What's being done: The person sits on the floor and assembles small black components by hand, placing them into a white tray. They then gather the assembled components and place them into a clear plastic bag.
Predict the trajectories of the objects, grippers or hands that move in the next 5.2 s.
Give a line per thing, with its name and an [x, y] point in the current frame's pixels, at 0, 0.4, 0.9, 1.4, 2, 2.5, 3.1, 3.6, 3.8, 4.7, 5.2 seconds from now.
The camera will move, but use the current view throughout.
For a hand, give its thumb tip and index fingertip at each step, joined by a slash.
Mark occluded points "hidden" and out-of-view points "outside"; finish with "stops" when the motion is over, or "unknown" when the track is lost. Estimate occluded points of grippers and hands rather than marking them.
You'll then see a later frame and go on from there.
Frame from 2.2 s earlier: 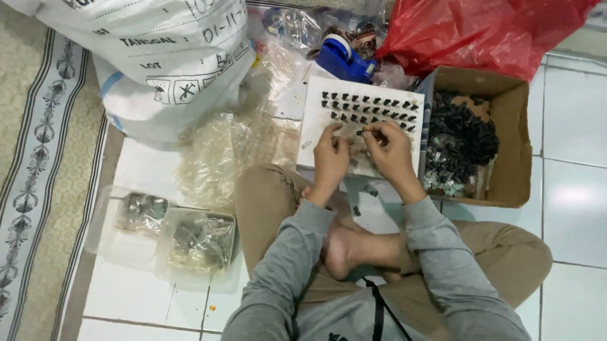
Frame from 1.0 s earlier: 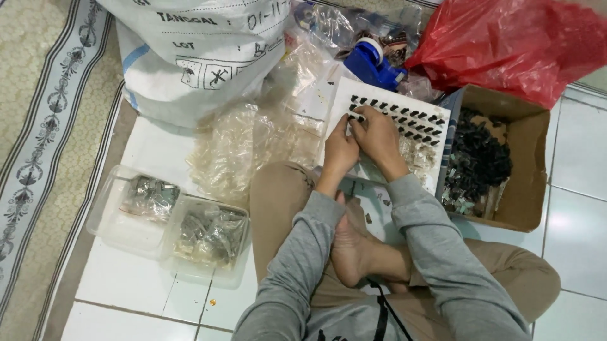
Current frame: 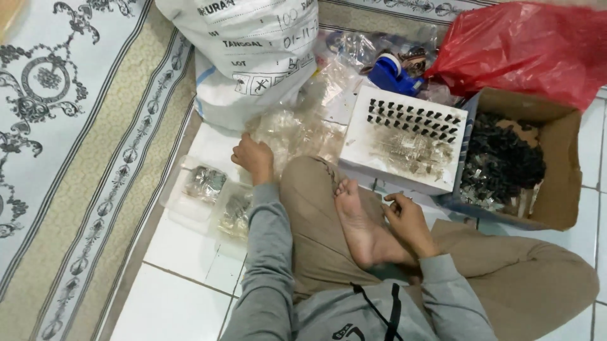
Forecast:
small clear plastic bag: [280, 137] [277, 122] [370, 189] [380, 189] [393, 181] [414, 201] [386, 202] [387, 193] [398, 200] [410, 206] [408, 195]
left hand: [259, 144]/[249, 137] [264, 128]/[266, 127] [339, 167]/[338, 164] [366, 171]/[334, 160] [394, 199]/[392, 198] [410, 212]/[400, 215] [339, 164]/[341, 173] [415, 225]/[415, 221] [414, 222]/[419, 225] [387, 188]/[377, 177] [423, 217]/[422, 221]
right hand: [384, 208]/[385, 201] [390, 203]/[390, 198] [388, 213]/[396, 182] [398, 202]/[405, 183] [406, 208]/[413, 189] [419, 218]/[428, 186] [424, 216]/[423, 211] [411, 205]/[412, 199] [426, 199]/[419, 188] [431, 205]/[435, 211] [417, 217]/[426, 189]

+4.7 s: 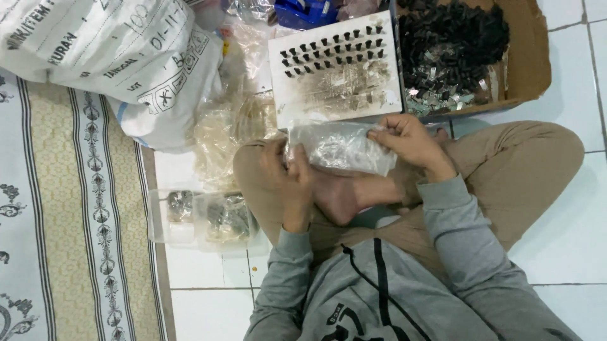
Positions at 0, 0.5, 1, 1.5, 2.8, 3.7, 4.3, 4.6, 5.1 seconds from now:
small clear plastic bag: [340, 149] [335, 138] [336, 145] [335, 139] [322, 101] [301, 96] [302, 95] [312, 93] [290, 93]
small black component: [380, 53] [380, 53] [380, 53] [380, 53] [380, 53] [366, 55] [348, 75] [330, 100] hidden
left hand: [300, 146]/[286, 138] [351, 156]/[354, 159] [364, 168]/[352, 174] [338, 146]/[333, 144] [326, 128]/[319, 127] [326, 108]/[323, 109] [324, 104]/[321, 106] [323, 104]/[325, 107] [302, 106]/[304, 110]
right hand: [369, 134]/[375, 139] [357, 155]/[356, 121] [350, 149]/[354, 144] [351, 152]/[349, 161] [359, 112]/[353, 94] [371, 56]/[369, 50] [355, 80]/[359, 73] [335, 103]/[334, 98] [344, 81]/[343, 69]

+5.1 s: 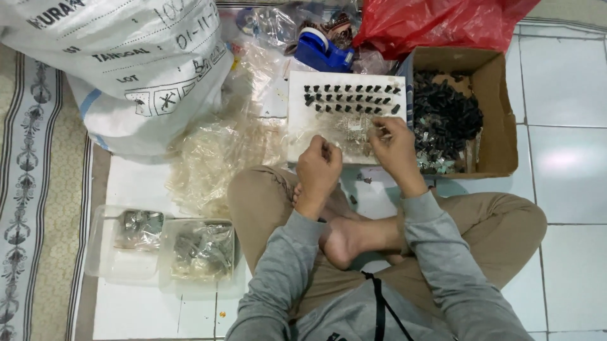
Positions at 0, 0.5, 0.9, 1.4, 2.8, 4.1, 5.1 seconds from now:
small clear plastic bag: [321, 133] [310, 136] [318, 132] [305, 130] [288, 134] [303, 131] [302, 129]
left hand: [331, 147]/[331, 151] [332, 147]/[330, 149] [333, 144]/[331, 142] [325, 145]/[320, 139] [312, 139]/[308, 135] [314, 142]/[314, 136] [315, 139]/[315, 135]
right hand: [370, 132]/[371, 121] [368, 111]/[367, 105] [339, 141]/[336, 135] [357, 112]/[361, 98] [327, 108]/[326, 103] [389, 107]/[399, 99] [323, 139]/[322, 132]

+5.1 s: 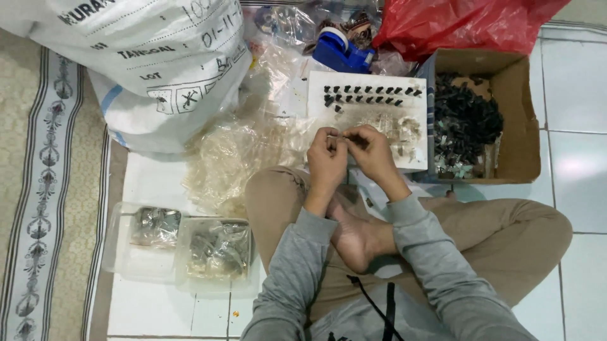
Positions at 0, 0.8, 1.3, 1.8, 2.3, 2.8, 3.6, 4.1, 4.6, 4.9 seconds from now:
small clear plastic bag: [324, 131] [329, 134] [336, 137] [325, 133] [310, 134] [306, 136] [302, 138] [300, 139] stops
left hand: [338, 142]/[338, 137] [330, 143]/[329, 140] [347, 150]/[335, 149] [317, 143]/[316, 139] [337, 154]/[330, 146] [336, 153]/[330, 149] [332, 149]/[327, 145] [322, 130]/[322, 128] [320, 132]/[322, 128] [314, 134]/[316, 129]
right hand: [344, 141]/[344, 134] [342, 134]/[346, 122] [353, 141]/[349, 126] [339, 127]/[340, 117] [358, 120]/[360, 114] [334, 111]/[332, 104] [328, 108]/[330, 102] [329, 125]/[327, 124] [345, 120]/[338, 109] [334, 90]/[323, 79]

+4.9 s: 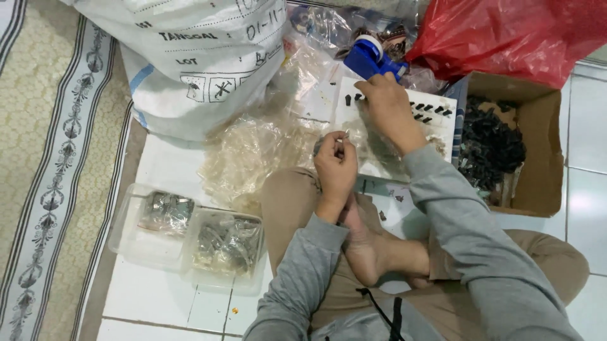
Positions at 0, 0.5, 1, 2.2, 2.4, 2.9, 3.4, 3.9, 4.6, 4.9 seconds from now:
small clear plastic bag: [326, 142] [324, 143] [330, 142] [362, 149] [360, 147] stops
small black component: [348, 99] [347, 101] [371, 124] hidden hidden hidden hidden hidden hidden hidden
left hand: [343, 142]/[346, 138] [344, 141]/[348, 138] [346, 139]/[351, 135] [395, 152]/[393, 162] [392, 149]/[390, 151] [389, 151]/[392, 142] [392, 153]/[393, 150] [386, 149]/[389, 148] [392, 150]/[389, 148] [384, 143]/[382, 141]
right hand: [367, 101]/[358, 88] [357, 98]/[354, 101] [373, 126]/[376, 124] [422, 119]/[424, 112] [419, 118]/[419, 113] [391, 158]/[389, 157] [390, 158]/[389, 151] [389, 152]/[395, 141] [442, 117]/[448, 101] [436, 117]/[437, 111]

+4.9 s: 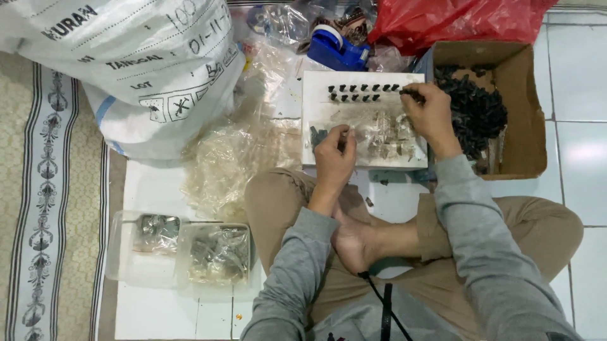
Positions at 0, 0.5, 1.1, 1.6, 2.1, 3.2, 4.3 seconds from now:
small black component: [410, 93] [360, 134] hidden hidden hidden hidden hidden
left hand: [350, 131]/[349, 130] [347, 131]/[348, 132] [340, 130]/[342, 131] [341, 128]/[343, 129] [339, 131]/[336, 128] [339, 127]/[339, 125] [335, 126]/[338, 127]
right hand: [404, 95]/[404, 88] [358, 141]/[352, 128] [388, 89]/[385, 82] [355, 135]/[349, 125] [351, 126]/[345, 113] [345, 134]/[343, 124] [361, 121]/[361, 110]

